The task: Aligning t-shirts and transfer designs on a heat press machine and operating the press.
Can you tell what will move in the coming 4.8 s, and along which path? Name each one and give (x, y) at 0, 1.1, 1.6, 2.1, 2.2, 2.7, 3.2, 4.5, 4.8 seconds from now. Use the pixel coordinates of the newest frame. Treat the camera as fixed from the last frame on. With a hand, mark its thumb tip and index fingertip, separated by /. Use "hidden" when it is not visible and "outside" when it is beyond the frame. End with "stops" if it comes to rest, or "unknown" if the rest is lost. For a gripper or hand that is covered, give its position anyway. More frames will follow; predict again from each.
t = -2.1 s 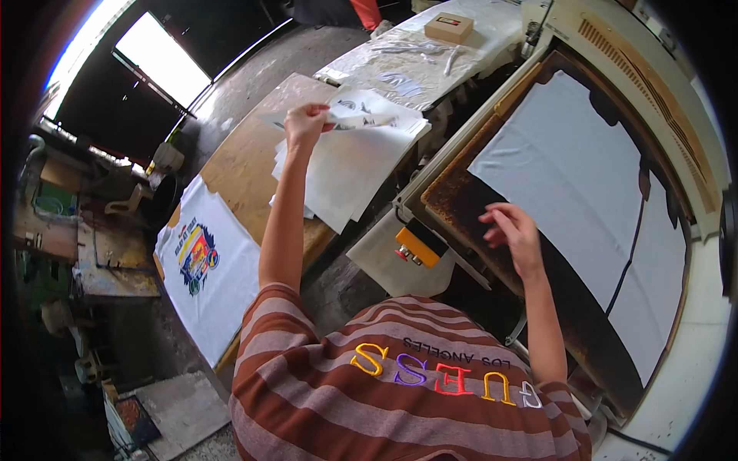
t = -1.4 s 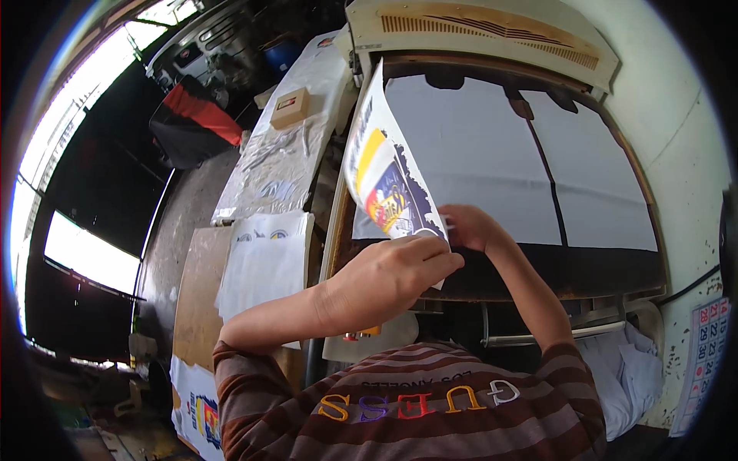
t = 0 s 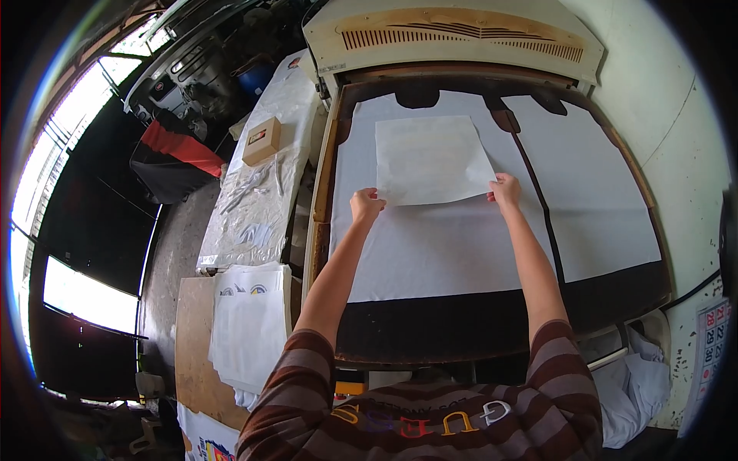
printed transfer paper sheet: (250, 327) (250, 327) (250, 327) (250, 327) (250, 327) (248, 337) (248, 332) (567, 280) (628, 95)
left hand: (382, 202)/(376, 190) (388, 212)/(380, 201) (385, 217)/(374, 201) (279, 389)/(281, 384) (282, 389)/(285, 384) (280, 365)/(282, 369) (253, 352)/(253, 361) (581, 222)/(570, 250) (679, 146)/(675, 161)
right hand: (492, 183)/(494, 176) (502, 202)/(494, 192) (506, 202)/(500, 184) (537, 248)/(532, 235) (524, 253)/(519, 240) (514, 311)/(509, 303) (527, 324)/(521, 320) (679, 244)/(660, 222) (684, 174)/(668, 158)

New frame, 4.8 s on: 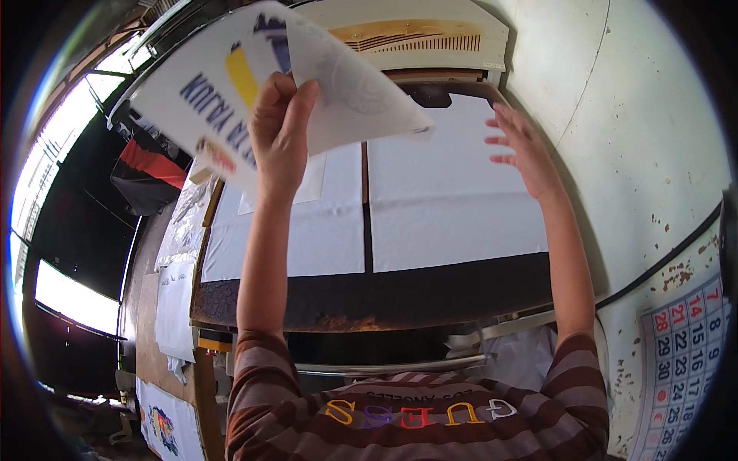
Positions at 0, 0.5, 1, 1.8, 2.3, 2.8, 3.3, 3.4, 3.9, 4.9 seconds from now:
printed transfer paper sheet: (271, 86) (453, 140) (457, 153) (452, 148) (456, 148) (455, 147) (445, 148) stops
heat press sliding tray with metal handle: (367, 207) (367, 207) (367, 207) (367, 207) (367, 207) (367, 207) (367, 207) (367, 207) (383, 201) (374, 168)
left hand: (310, 94)/(299, 116) (407, 191)/(405, 197) (413, 186)/(405, 178) (406, 183)/(401, 175) (419, 193)/(411, 182) (418, 193)/(409, 178) (361, 294)/(367, 284) (344, 326)/(350, 318) (320, 356)/(321, 350) (317, 276)/(318, 269)
right hand: (499, 118)/(494, 110) (514, 176)/(513, 173) (507, 176)/(507, 172) (507, 173)/(509, 168) (511, 184)/(506, 176) (512, 183)/(508, 172) (475, 272)/(470, 263) (454, 311)/(449, 304) (435, 350)/(435, 345) (419, 268)/(422, 270)

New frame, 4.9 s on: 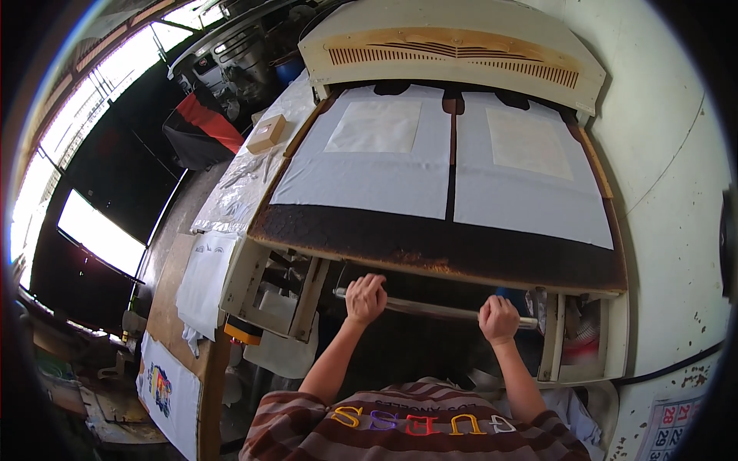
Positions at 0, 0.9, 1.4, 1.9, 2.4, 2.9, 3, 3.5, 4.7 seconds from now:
heat press sliding tray with metal handle: (450, 179) (446, 136) (431, 116) (432, 107) (413, 95) (398, 97) (399, 96) (403, 98) (387, 86)
left hand: (379, 287)/(381, 280) (312, 281)/(304, 280) (315, 283)/(309, 284) (314, 283)/(311, 291) (310, 278)/(311, 294) (310, 280)/(310, 298) (310, 281)/(310, 299) (311, 283)/(310, 302) (333, 253)/(323, 256)
right hand: (489, 303)/(491, 306) (493, 202)/(496, 210) (453, 169)/(460, 166) (454, 139)/(462, 139) (450, 116)/(464, 118) (451, 106)/(464, 105) (451, 105)/(464, 105) (452, 106)/(463, 104) (361, 142)/(354, 127)

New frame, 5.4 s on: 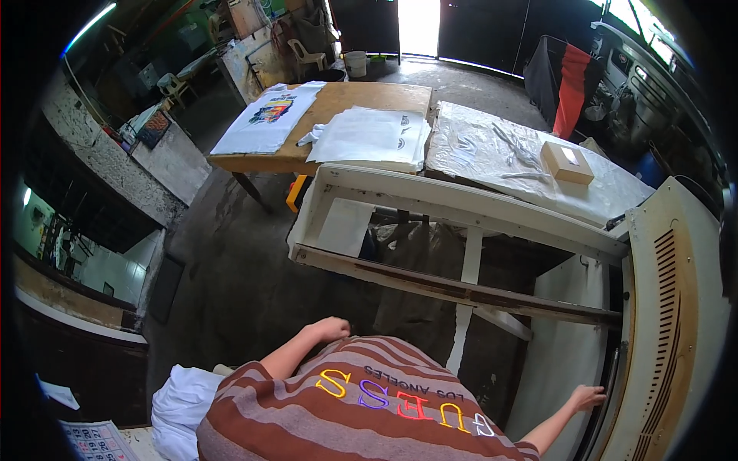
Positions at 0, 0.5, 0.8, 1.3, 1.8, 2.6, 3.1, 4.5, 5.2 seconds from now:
left hand: (349, 334)/(348, 333) (347, 334)/(348, 329) (302, 348)/(301, 348) (281, 351)/(284, 351) unknown
right hand: (589, 392)/(604, 389) (459, 280)/(465, 260) (393, 268)/(399, 255) (397, 257)/(409, 263) (413, 259)/(422, 261) (358, 176)/(346, 187) (336, 179)/(348, 198) (336, 231)/(352, 252) (337, 228)/(355, 248)

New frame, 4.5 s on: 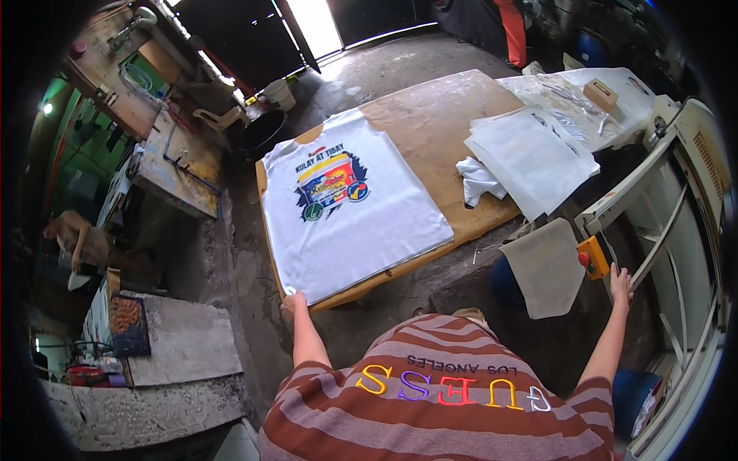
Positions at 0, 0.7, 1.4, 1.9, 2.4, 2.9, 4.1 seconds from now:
left hand: (298, 294)/(290, 300) (294, 299)/(287, 301) (441, 243)/(438, 233) (435, 234)/(433, 231) (437, 238)/(435, 239) (402, 223)/(393, 204) (417, 234)/(407, 214)

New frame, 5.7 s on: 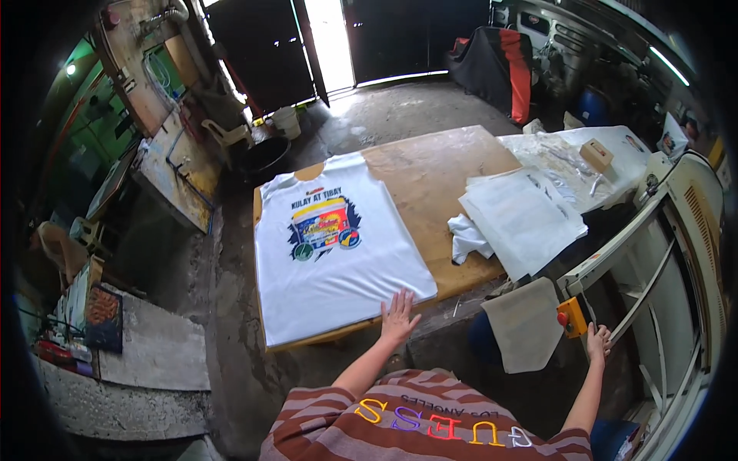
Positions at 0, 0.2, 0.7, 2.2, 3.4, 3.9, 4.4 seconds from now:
left hand: (413, 313)/(403, 290) (400, 319)/(393, 292) (373, 329)/(361, 295) (361, 329)/(354, 296) stops

